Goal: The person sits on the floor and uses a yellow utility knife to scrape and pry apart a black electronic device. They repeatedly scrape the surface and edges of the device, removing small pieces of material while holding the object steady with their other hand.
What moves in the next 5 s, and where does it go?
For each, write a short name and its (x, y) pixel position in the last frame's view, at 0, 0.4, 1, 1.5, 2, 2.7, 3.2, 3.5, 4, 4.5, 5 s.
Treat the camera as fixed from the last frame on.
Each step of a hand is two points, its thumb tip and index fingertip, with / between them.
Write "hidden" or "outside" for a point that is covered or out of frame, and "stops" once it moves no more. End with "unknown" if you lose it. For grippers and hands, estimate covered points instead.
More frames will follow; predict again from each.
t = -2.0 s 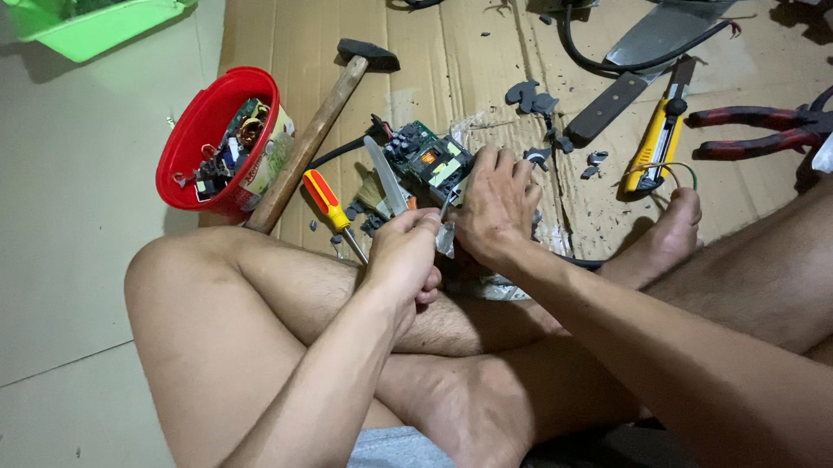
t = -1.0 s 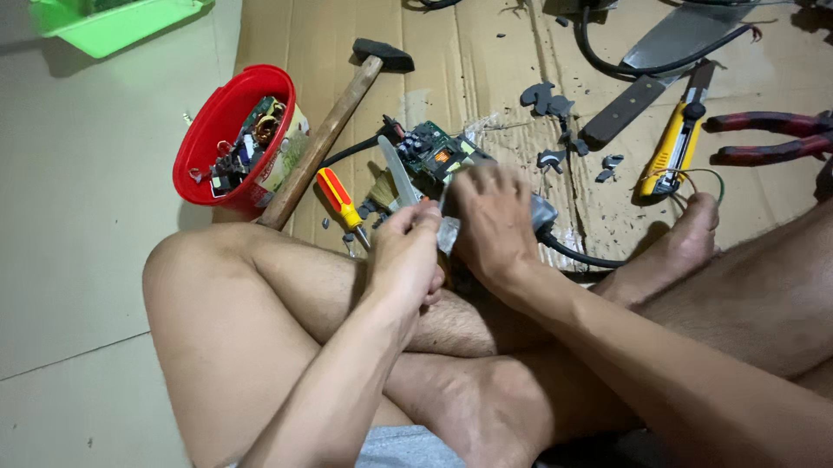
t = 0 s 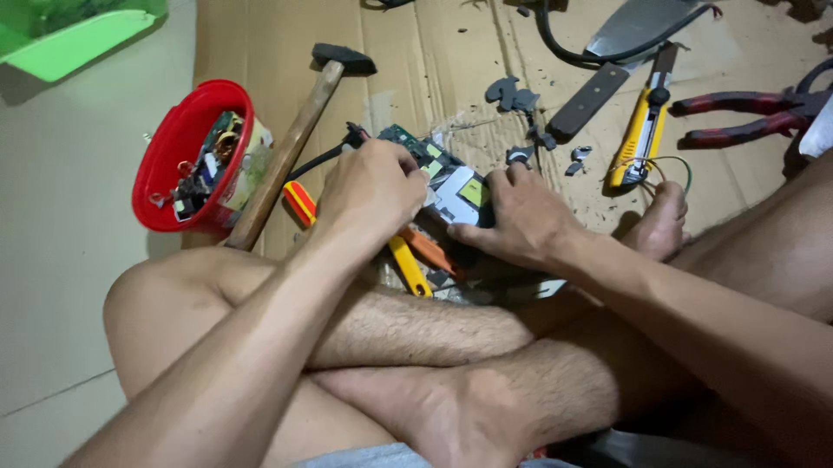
black electronic device with exposed circuit board: (453, 192) (453, 190) (424, 164) (433, 174) (442, 187) (453, 186) (407, 158) (439, 180) (446, 184) (437, 179) (437, 179)
thin metal prying tool with taped grip: (424, 195) hidden hidden hidden hidden hidden hidden hidden hidden (405, 223) (403, 233)
small dark gray potting fragment: hidden hidden hidden hidden hidden hidden hidden hidden hidden (449, 166) (462, 103)
left hand: (424, 181)/(424, 188) (428, 166)/(424, 172) (451, 198)/(444, 188) (490, 196)/(438, 191) (430, 199)/(430, 208) (428, 157)/(432, 159) (461, 175)/(467, 188) (525, 192)/(483, 194) (421, 189)/(421, 177) (408, 234)/(411, 222) (404, 234)/(400, 223)
right hand: (446, 234)/(496, 195) (450, 237)/(489, 196) (476, 242)/(494, 201) (473, 228)/(491, 201) (460, 250)/(491, 197) (455, 243)/(497, 198) (477, 241)/(497, 202) (475, 219)/(490, 200) (448, 232)/(489, 193) (436, 174)/(455, 157) (469, 129)/(489, 156)

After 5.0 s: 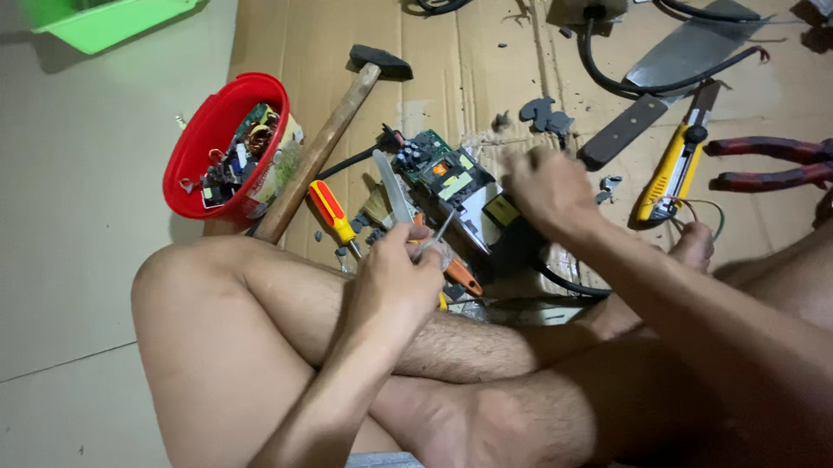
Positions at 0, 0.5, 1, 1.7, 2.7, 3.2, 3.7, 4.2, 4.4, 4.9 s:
black electronic device with exposed circuit board: (466, 195) (470, 198) (472, 202) (473, 195) (465, 194) (472, 195) (473, 197) (473, 199) (470, 197) (454, 160)
thin metal prying tool with taped grip: (431, 247) hidden hidden (426, 204) (431, 211) (436, 186) (431, 186) (432, 177) (441, 180) (465, 189)
small dark gray potting fragment: (501, 122) (479, 101) stops
left hand: (433, 249)/(428, 236) (448, 214)/(444, 206) (450, 201)/(440, 195) (438, 187)/(435, 192) (430, 210)/(430, 213) (439, 181)/(441, 193) (433, 178)/(431, 190) (440, 171)/(430, 180) (446, 174)/(442, 181) (467, 199)/(469, 204)
right hand: (504, 149)/(519, 175) (460, 247)/(510, 205) (459, 251)/(507, 207) (464, 249)/(509, 205) (459, 251)/(507, 204) (458, 250)/(507, 204) (459, 251)/(506, 207) (460, 251)/(507, 206) (463, 250)/(506, 205) (478, 257)/(515, 204)

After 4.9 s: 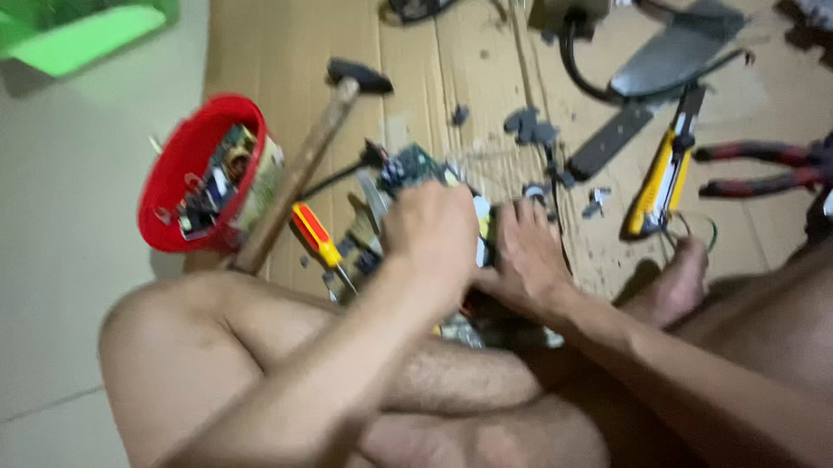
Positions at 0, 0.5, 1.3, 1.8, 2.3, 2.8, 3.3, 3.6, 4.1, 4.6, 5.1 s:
black electronic device with exposed circuit board: (436, 178) (444, 194) (449, 222) (450, 219) (448, 223) (448, 222) (442, 226) (440, 221) (439, 219) (442, 222) (446, 221)
thin metal prying tool with taped grip: (447, 212) (472, 220) (408, 260) (419, 241) (410, 247) (414, 252) (415, 251) (409, 256) stops
left hand: (450, 220)/(453, 223) (458, 242)/(452, 225) (410, 269)/(405, 257) (405, 236)/(402, 235) (398, 242)/(402, 248) (404, 249)/(405, 255) (404, 249)/(402, 259) (405, 246)/(403, 254) (392, 263)/(401, 269) (389, 263)/(398, 259) (403, 251)/(406, 259)
right hand: (465, 275)/(500, 218) (466, 253)/(493, 221) (478, 201)/(522, 192) (455, 259)/(504, 215) (447, 273)/(485, 210) (436, 281)/(485, 230) (435, 277)/(477, 230) (437, 280)/(479, 230) (442, 277)/(482, 227) (439, 279)/(484, 229) (446, 277)/(483, 230)

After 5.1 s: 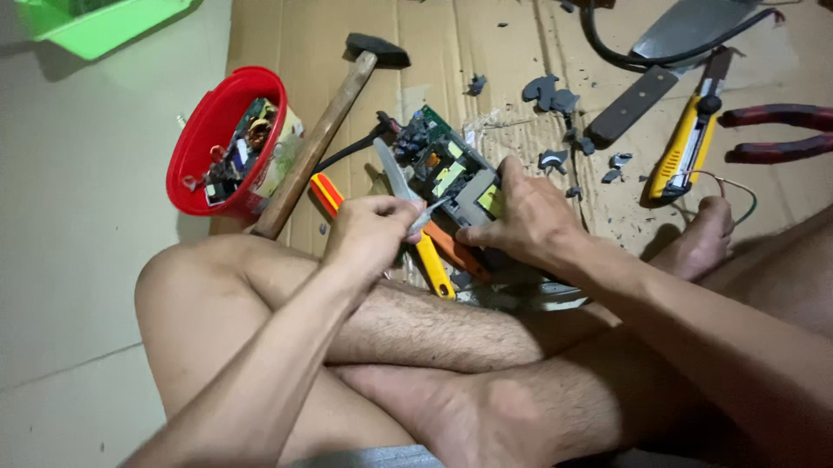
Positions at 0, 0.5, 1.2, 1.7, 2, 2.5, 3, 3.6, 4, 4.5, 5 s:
thin metal prying tool with taped grip: (420, 221) (385, 223) (432, 208) (447, 215) (455, 218) (438, 214) (420, 211) (417, 211) (431, 221) (426, 219) (421, 217)
left hand: (419, 213)/(422, 222) (375, 213)/(375, 218) (420, 214)/(420, 215) (435, 224)/(441, 237) (446, 233)/(446, 228) (406, 228)/(416, 227) (417, 210)/(416, 214) (412, 221)/(418, 220) (428, 244)/(424, 254) (412, 221)/(411, 228) (418, 228)/(419, 236)
right hand: (462, 242)/(500, 196) (451, 240)/(500, 190) (448, 242)/(498, 197) (456, 244)/(498, 196) (471, 236)/(501, 189) (451, 240)/(499, 194) (451, 239)/(497, 194) (445, 241)/(496, 199) (447, 244)/(498, 198) (452, 236)/(494, 192) (451, 243)/(493, 196)

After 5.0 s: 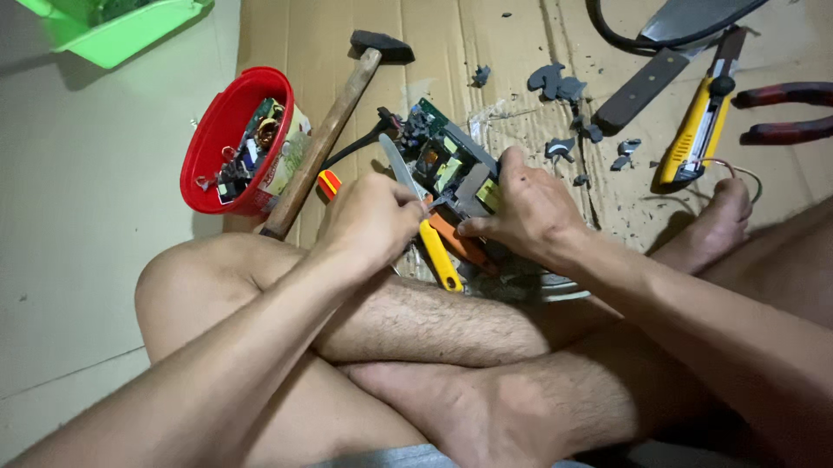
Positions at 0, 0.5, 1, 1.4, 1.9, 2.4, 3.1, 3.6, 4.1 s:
left hand: (425, 217)/(427, 226) (423, 215)/(430, 238) (434, 213)/(426, 222) (434, 216)/(429, 231) (433, 224)/(452, 245) (431, 221)/(432, 219) (437, 217)/(437, 226) (428, 224)/(429, 225) (425, 228)/(425, 216)

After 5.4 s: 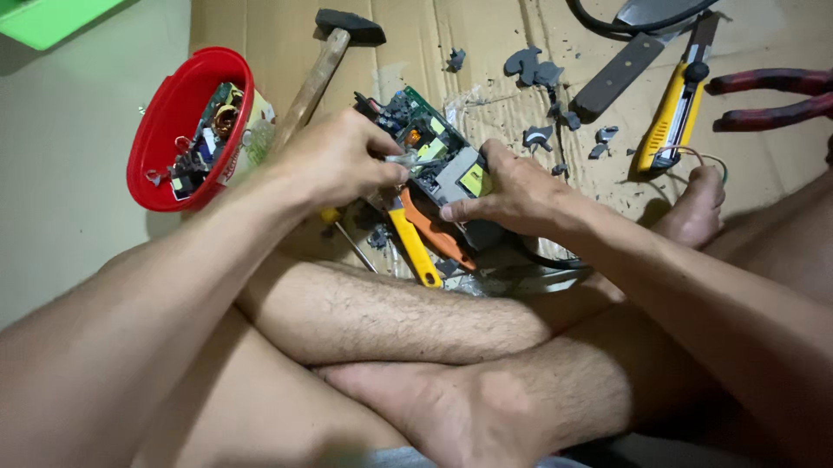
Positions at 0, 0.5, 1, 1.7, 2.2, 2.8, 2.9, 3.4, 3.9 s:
black electronic device with exposed circuit board: (445, 162) (435, 131) (466, 139) (449, 150) (462, 154) (437, 167) (435, 166) (446, 190) (441, 196)
thin metal prying tool with taped grip: (402, 161) hidden hidden hidden (411, 168) (406, 201) (409, 211) stops
yellow-handled knife with long blade: (397, 216) (397, 216) (397, 216) (397, 216) (397, 216) (397, 216) (375, 184) (347, 202) (347, 202)
left hand: (396, 178)/(407, 170) (458, 188)/(452, 192) (433, 142)/(436, 151) (413, 141)/(408, 172) (399, 195)/(408, 194) (393, 220)/(406, 202) (398, 226)/(409, 208) (399, 234)/(409, 213) (400, 238)/(408, 218)
right hand: (438, 225)/(479, 180) (463, 216)/(492, 181) (451, 201)/(491, 160) (421, 213)/(490, 173) (487, 217)/(503, 160) (452, 191)/(490, 179) (454, 178)/(492, 171) (453, 150)/(480, 180) (471, 171)/(492, 187)

